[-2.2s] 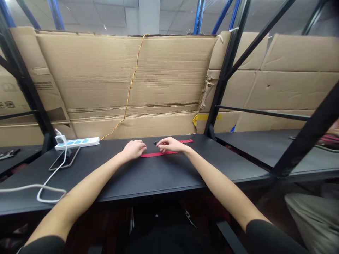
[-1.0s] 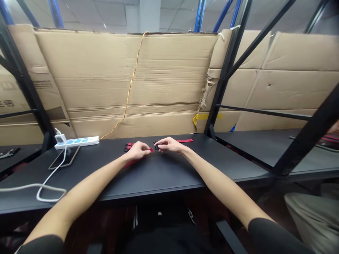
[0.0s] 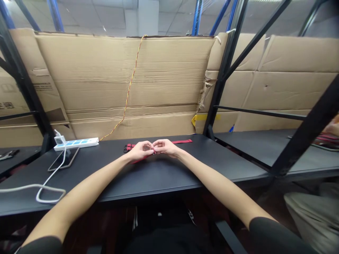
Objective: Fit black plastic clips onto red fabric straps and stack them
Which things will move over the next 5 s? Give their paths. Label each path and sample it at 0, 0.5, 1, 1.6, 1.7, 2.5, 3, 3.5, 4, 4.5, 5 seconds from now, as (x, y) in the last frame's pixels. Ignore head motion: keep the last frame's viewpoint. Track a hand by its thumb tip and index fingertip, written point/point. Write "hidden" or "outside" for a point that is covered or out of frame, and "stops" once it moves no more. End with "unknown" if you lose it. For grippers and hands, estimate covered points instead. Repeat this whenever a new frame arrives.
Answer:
red fabric strap: (141, 158) (149, 152) (150, 151) (150, 151) (151, 151) (151, 143) (155, 146) (155, 158) (152, 158) (153, 155) (152, 152)
black plastic clip: (155, 150) (154, 147) (153, 146) (153, 145) (153, 145) (153, 143) (158, 146) hidden hidden hidden hidden
left hand: (155, 152)/(154, 150) (153, 146)/(153, 146) (154, 147)/(151, 148) (155, 148)/(152, 149) (155, 148)/(152, 149) (154, 147)/(153, 141) (154, 148)/(155, 145) (153, 157)/(154, 154) (149, 156)/(153, 154) (149, 150)/(146, 148) (153, 152)/(151, 151)
right hand: (155, 151)/(152, 147) (154, 147)/(153, 145) (155, 149)/(152, 145) (155, 151)/(152, 146) (154, 150)/(152, 146) (156, 144)/(159, 141) (161, 143)/(162, 142) (158, 152)/(156, 153) (156, 156)/(154, 155) (155, 157)/(154, 155) (155, 153)/(155, 155)

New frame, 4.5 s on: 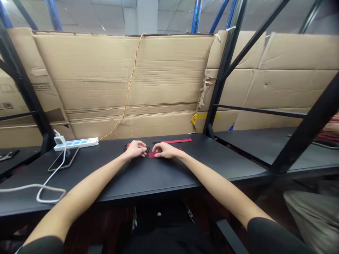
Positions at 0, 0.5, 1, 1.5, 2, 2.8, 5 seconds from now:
left hand: (149, 150)/(146, 148) (153, 152)/(151, 150) (153, 151)/(153, 150) (140, 141)/(140, 141) (152, 149)/(153, 150) (154, 151)/(153, 153) (153, 156)/(152, 155)
right hand: (155, 156)/(154, 154) (155, 153)/(155, 155) (155, 152)/(152, 149) (160, 159)/(159, 154) (156, 154)/(152, 148) (154, 156)/(151, 150) (166, 147)/(167, 145)

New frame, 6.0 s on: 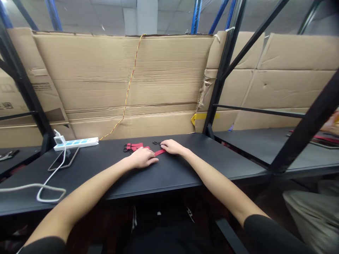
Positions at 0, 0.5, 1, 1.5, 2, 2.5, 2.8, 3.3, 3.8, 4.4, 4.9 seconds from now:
red fabric strap: (158, 152) (155, 156) (135, 159) (138, 161) (150, 155) (151, 152) (151, 152) (151, 150) (150, 150) (151, 150) (150, 147)
black plastic clip: (159, 144) (161, 146) (158, 149) (156, 149) (156, 149) (156, 150) (155, 148) stops
left hand: (158, 161)/(154, 161) (156, 159)/(151, 159) (153, 159)/(155, 154) (154, 154)/(153, 158) (154, 153)/(152, 157) (156, 149)/(155, 149) (156, 150)/(155, 149) (154, 145)/(154, 145) (155, 148)/(152, 148) (154, 147)/(152, 148) (157, 152)/(155, 144)
right hand: (162, 146)/(160, 147) (162, 150)/(159, 149) (159, 152)/(155, 150) (157, 152)/(153, 149) (158, 150)/(154, 147) (157, 151)/(153, 147) (157, 150)/(153, 147) (155, 147)/(153, 146) (155, 149)/(151, 146) (155, 150)/(153, 149) (156, 148)/(154, 147)

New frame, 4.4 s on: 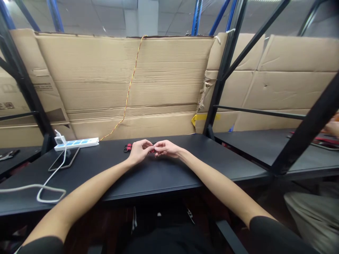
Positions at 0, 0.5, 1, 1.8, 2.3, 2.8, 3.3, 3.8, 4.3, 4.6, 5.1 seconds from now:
red fabric strap: (151, 151) (151, 148) (152, 144) (155, 145) (158, 156) (151, 158) (154, 159) (152, 158) (152, 162) (153, 158) (153, 149)
black plastic clip: (154, 144) (154, 144) (154, 144) (154, 144) (154, 144) hidden hidden hidden (151, 155) (149, 150) (147, 151)
left hand: (154, 148)/(153, 149) (157, 153)/(155, 145) (156, 149)/(156, 143) (152, 148)/(154, 147) (155, 156)/(154, 158) (151, 155)/(151, 158) (151, 156)/(151, 157) (151, 156)/(153, 157) (151, 157)/(154, 156) (150, 152)/(149, 151) (149, 149)/(149, 146)
right hand: (156, 150)/(153, 150) (156, 148)/(155, 148) (157, 145)/(156, 145) (162, 143)/(161, 143) (156, 149)/(154, 146) (153, 157)/(152, 157) (159, 157)/(159, 155) (157, 159)/(157, 157) (157, 164)/(158, 159) (157, 160)/(155, 158) (155, 150)/(156, 152)

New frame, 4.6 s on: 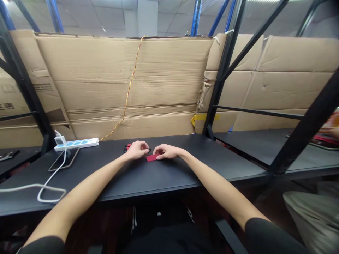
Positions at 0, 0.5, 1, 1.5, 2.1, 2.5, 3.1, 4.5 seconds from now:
red fabric strap: (153, 158) (153, 149) (153, 146) (153, 149) (156, 152) (156, 153) (158, 155) (152, 151)
black plastic clip: (149, 150) (147, 151) (145, 143) (147, 149) (148, 150) (149, 151) (150, 153) (145, 157)
left hand: (150, 152)/(149, 151) (149, 149)/(149, 146) (144, 142)/(144, 140) (148, 147)/(148, 145) (149, 147)/(149, 147) (149, 149)/(151, 148) (147, 147)/(148, 147) (154, 148)/(153, 149)
right hand: (157, 160)/(155, 158) (155, 150)/(156, 152) (154, 146)/(156, 149) (153, 150)/(154, 151) (153, 150)/(154, 152) (153, 152)/(154, 154) (154, 151)/(156, 152) (157, 156)/(152, 148)

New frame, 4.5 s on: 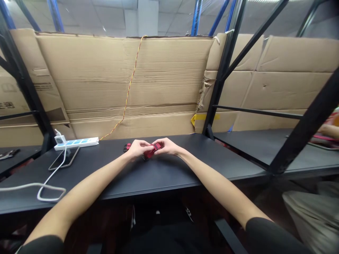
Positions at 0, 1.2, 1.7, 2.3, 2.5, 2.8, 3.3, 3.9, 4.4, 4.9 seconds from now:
red fabric strap: (152, 150) (153, 151) (151, 149) (154, 146) (154, 145) (148, 155) (138, 147) stops
black plastic clip: (158, 146) (158, 148) (153, 148) hidden hidden hidden hidden (130, 146) stops
black plastic clip: (145, 157) hidden hidden hidden hidden hidden hidden (126, 147) stops
left hand: (154, 148)/(153, 148) (154, 150)/(152, 149) (153, 147)/(150, 147) (153, 150)/(153, 146) (150, 150)/(150, 147) (144, 159)/(144, 157) (136, 149)/(135, 152) (146, 158)/(144, 151) stops
right hand: (156, 155)/(152, 148) (154, 156)/(150, 150) (156, 149)/(153, 147) (158, 145)/(161, 141) (159, 143)/(165, 140) (156, 150)/(157, 148) (155, 150)/(155, 150) (148, 159)/(145, 151) stops

